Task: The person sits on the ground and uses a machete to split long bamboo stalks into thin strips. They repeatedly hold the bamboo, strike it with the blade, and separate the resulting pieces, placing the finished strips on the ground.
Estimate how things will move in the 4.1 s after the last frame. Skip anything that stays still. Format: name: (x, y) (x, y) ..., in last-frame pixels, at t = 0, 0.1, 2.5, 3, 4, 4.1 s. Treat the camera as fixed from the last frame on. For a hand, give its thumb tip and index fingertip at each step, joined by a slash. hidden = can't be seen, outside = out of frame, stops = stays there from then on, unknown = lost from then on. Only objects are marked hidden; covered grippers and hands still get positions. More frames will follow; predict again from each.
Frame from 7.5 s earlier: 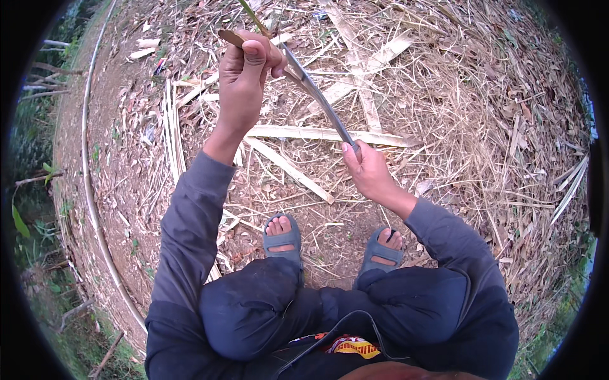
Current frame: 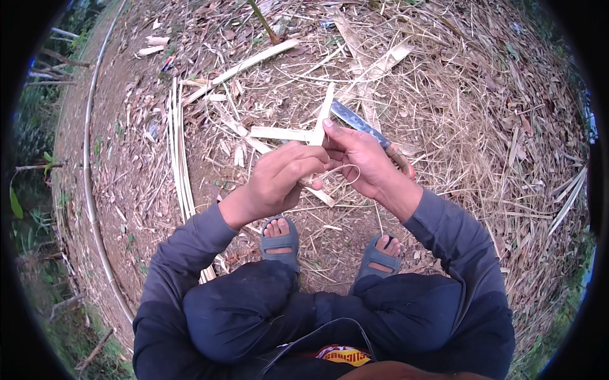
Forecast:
machete: (369, 132) (369, 132) (351, 121) (347, 132) (380, 89) (344, 135)
long bamboo strip: (321, 128) (308, 122) (278, 91) (282, 94) (283, 95) (279, 98)
left hand: (316, 165)/(313, 150) (296, 148)/(294, 134) (247, 71)/(253, 58) (259, 71)/(262, 62) (211, 38)/(257, 66) (216, 41)/(258, 71)
right hand: (336, 117)/(319, 134) (336, 116)/(319, 136) (367, 169)/(375, 161) (368, 168)/(377, 168) (365, 165)/(374, 155) (363, 168)/(371, 163)

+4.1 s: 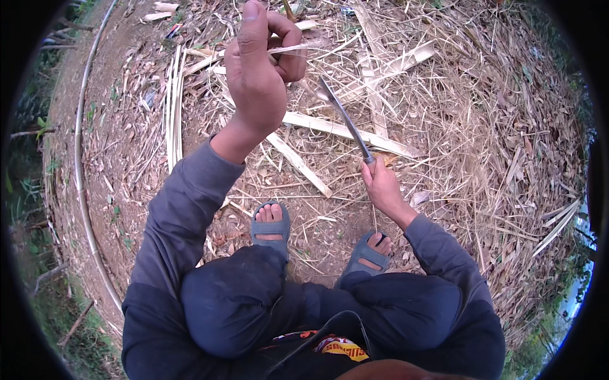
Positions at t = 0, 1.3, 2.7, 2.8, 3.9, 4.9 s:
machete: (351, 128) (364, 134) (356, 126) (359, 122) (337, 135) (337, 135)
long bamboo strip: (304, 84) (299, 94) (264, 99) (262, 99) (274, 66) (361, 102)
left hand: (243, 6)/(285, 49) (225, 37)/(256, 67) (216, 35)/(246, 63) (212, 34)/(244, 61) outside (348, 147)/(349, 168)
right hand: (366, 165)/(375, 160) (374, 162)/(384, 171) (374, 153)/(382, 162) (373, 153)/(381, 160) (362, 140)/(353, 131) (360, 129)/(356, 129)

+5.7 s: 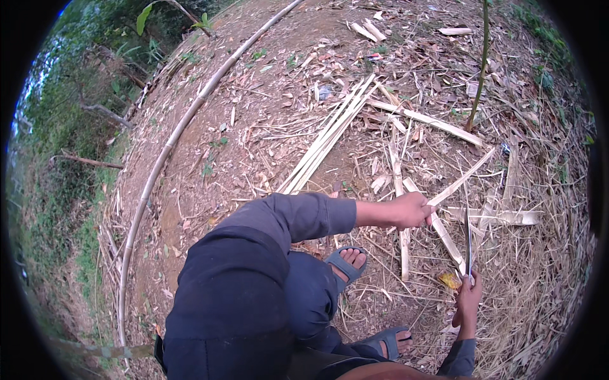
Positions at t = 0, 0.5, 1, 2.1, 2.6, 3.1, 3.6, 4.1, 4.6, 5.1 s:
machete: (468, 249) (466, 219) (432, 233) (452, 223) (458, 215) (472, 208) (480, 219) (462, 217) (471, 220) (474, 231)
long bamboo strip: (455, 185) (451, 209) (456, 226) (464, 230) (472, 227) (486, 224) (483, 230) (476, 227) (478, 236) (474, 235)
left hand: (434, 208)/(425, 224) (426, 225)/(404, 234) (415, 228)/(406, 223) (429, 240)/(429, 227) (443, 232)/(441, 222) (468, 225)/(471, 212) (461, 235)/(465, 224) (453, 236)/(458, 228) (443, 254)/(460, 251) (433, 257)/(446, 257)
right hand: (466, 276)/(470, 269) (454, 269)/(462, 258) (425, 279)/(435, 267) (441, 266)/(447, 266) (443, 266)/(452, 264) (457, 264)/(463, 260) (461, 261)/(463, 262) (452, 267)/(452, 269) (455, 262)/(456, 262) (458, 266)/(459, 266)

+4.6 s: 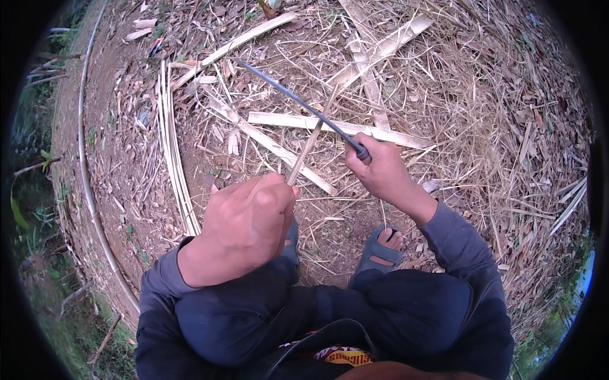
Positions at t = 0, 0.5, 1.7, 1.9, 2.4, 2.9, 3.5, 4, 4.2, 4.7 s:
machete: (312, 111) (341, 109) (323, 77) (323, 86) (272, 125) (281, 120) (288, 116) (393, 45) (399, 27) (384, 17)
long bamboo strip: (312, 139) (311, 140) (257, 101) (234, 114) (243, 138) (272, 130) (271, 126) (266, 107) (272, 110) (272, 108)
left hand: (288, 197)/(288, 193) (280, 211)/(286, 207) (286, 142)/(273, 108) (269, 147)/(249, 113) (234, 157)/(220, 159) (252, 156)/(237, 158) (253, 148)/(244, 149) (218, 134)/(209, 142) (211, 148)/(202, 157) (183, 160)/(170, 168)
right hand: (350, 154)/(354, 151) (366, 146)/(368, 145) (349, 141)/(352, 143) (353, 137)/(356, 142) (321, 171)/(324, 165) (328, 160)/(333, 153) (329, 164)/(333, 158) (389, 74)/(400, 90) (403, 53)/(413, 61) (400, 38)/(408, 40)

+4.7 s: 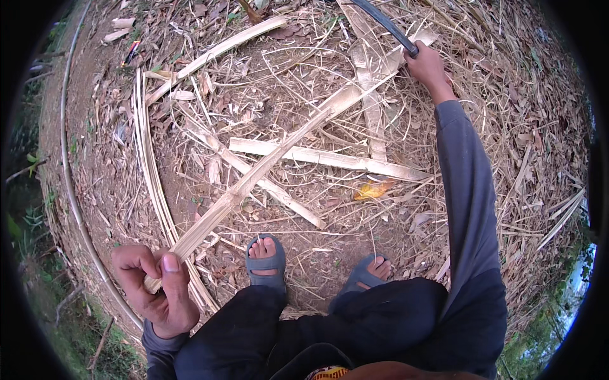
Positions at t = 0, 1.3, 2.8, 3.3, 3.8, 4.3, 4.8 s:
machete: (388, 25) (248, 210) (273, 184) (303, 147) (305, 153) (304, 165) (338, 154)
long bamboo strip: (255, 175) (243, 263) (248, 251) (257, 248) (240, 245) (240, 243) (249, 247)
left hand: (161, 253)/(150, 263) (216, 281)/(226, 273) (192, 288)/(199, 269) (199, 291)/(201, 274) (178, 280)/(189, 267) (173, 278)/(185, 266) (188, 289)/(188, 270)
right hand: (405, 51)/(413, 53) (294, 259)/(310, 249) (322, 220)/(328, 214) (325, 179)/(336, 189) (321, 188)/(337, 196) (326, 196)/(340, 196) (349, 173)/(357, 190)

